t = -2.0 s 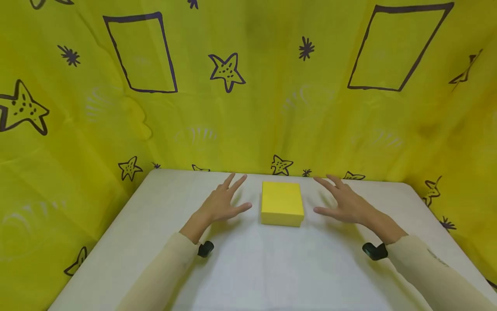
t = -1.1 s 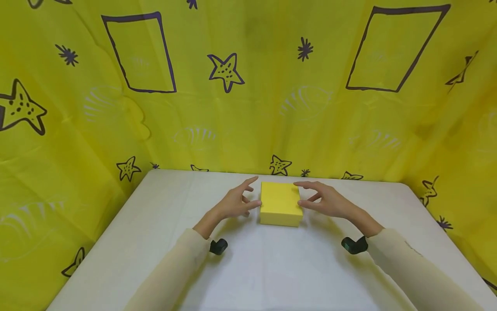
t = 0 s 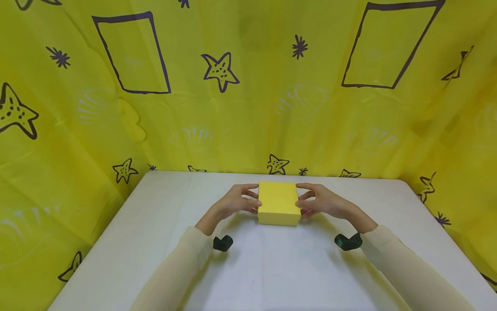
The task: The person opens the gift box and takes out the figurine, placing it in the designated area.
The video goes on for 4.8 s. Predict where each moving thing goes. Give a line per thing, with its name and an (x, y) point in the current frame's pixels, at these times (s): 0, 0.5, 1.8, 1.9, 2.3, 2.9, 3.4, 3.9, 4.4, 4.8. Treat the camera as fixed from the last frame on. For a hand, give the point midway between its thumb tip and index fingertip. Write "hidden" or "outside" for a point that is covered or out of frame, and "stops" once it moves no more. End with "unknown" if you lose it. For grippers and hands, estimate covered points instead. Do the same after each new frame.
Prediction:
yellow gift box lid: (279, 199) (279, 199) (281, 188) (281, 187) (280, 184) (279, 177) (278, 168) stops
left hand: (264, 196) (264, 195) (265, 184) (265, 183) (264, 179) (263, 171) (262, 161) (260, 158) (261, 162) (262, 165)
right hand: (300, 195) (300, 195) (304, 184) (305, 183) (303, 179) (302, 172) (303, 161) (303, 158) (301, 162) (301, 164)

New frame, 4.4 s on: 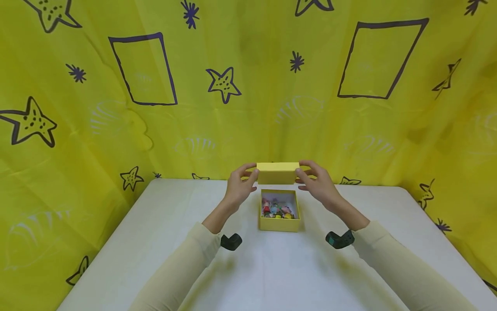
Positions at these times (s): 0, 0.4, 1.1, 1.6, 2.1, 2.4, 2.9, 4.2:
yellow gift box lid: (277, 173) (278, 174) (278, 178) (277, 184) (274, 187) (271, 187) (262, 188) (221, 192)
left hand: (262, 168) (262, 171) (262, 184) (260, 189) (256, 191) (253, 192) (244, 193) (205, 197)
right hand: (301, 168) (300, 170) (304, 182) (303, 188) (299, 192) (296, 191) (286, 192) (244, 194)

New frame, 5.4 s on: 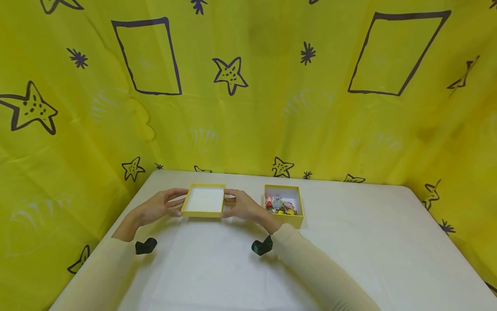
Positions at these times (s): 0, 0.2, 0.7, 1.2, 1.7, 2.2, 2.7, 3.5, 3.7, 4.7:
left hand: (188, 204) (187, 206) (187, 207) (188, 208) (189, 208) (187, 207) (187, 201) (188, 195) (188, 194) (196, 187)
right hand: (224, 204) (224, 205) (223, 207) (223, 207) (223, 207) (223, 207) (223, 202) (222, 197) (223, 196) (250, 190)

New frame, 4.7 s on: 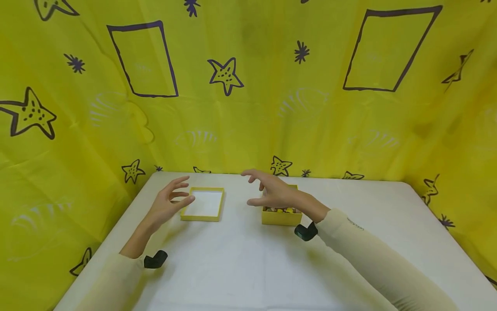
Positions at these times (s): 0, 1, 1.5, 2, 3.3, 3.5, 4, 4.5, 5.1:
left hand: (194, 188) (226, 189) (240, 191) (255, 194) (268, 201) stops
right hand: (248, 189) (279, 190) (285, 191) (285, 192) (277, 201) stops

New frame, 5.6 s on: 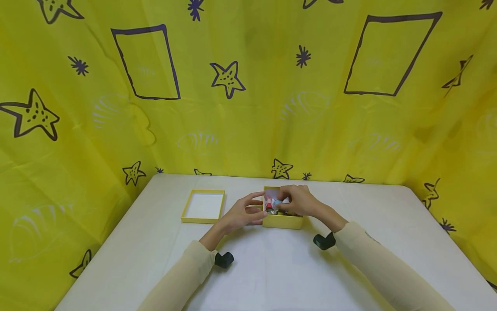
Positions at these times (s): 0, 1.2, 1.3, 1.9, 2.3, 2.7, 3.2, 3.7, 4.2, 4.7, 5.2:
small light blue figurine: (277, 203) (286, 200) (287, 200) (297, 199) (307, 197) (313, 194) (317, 193) (322, 195) (327, 198) stops
right hand: (282, 205) (286, 203) (287, 203) (299, 201) (309, 199) (315, 197) (320, 195) (324, 197) (329, 198) (332, 200) (333, 201)

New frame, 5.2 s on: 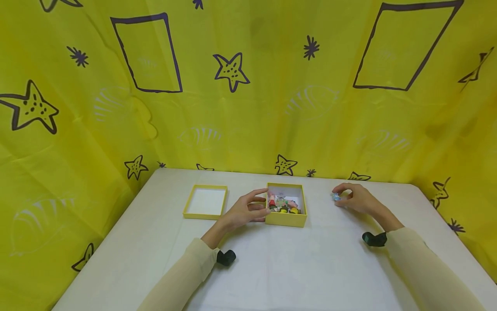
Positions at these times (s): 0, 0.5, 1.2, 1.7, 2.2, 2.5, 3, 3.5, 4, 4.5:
right hand: (338, 199) (337, 199) (336, 199) (337, 199) (339, 196) (338, 194) (332, 190) (322, 187) (309, 190) (296, 194)

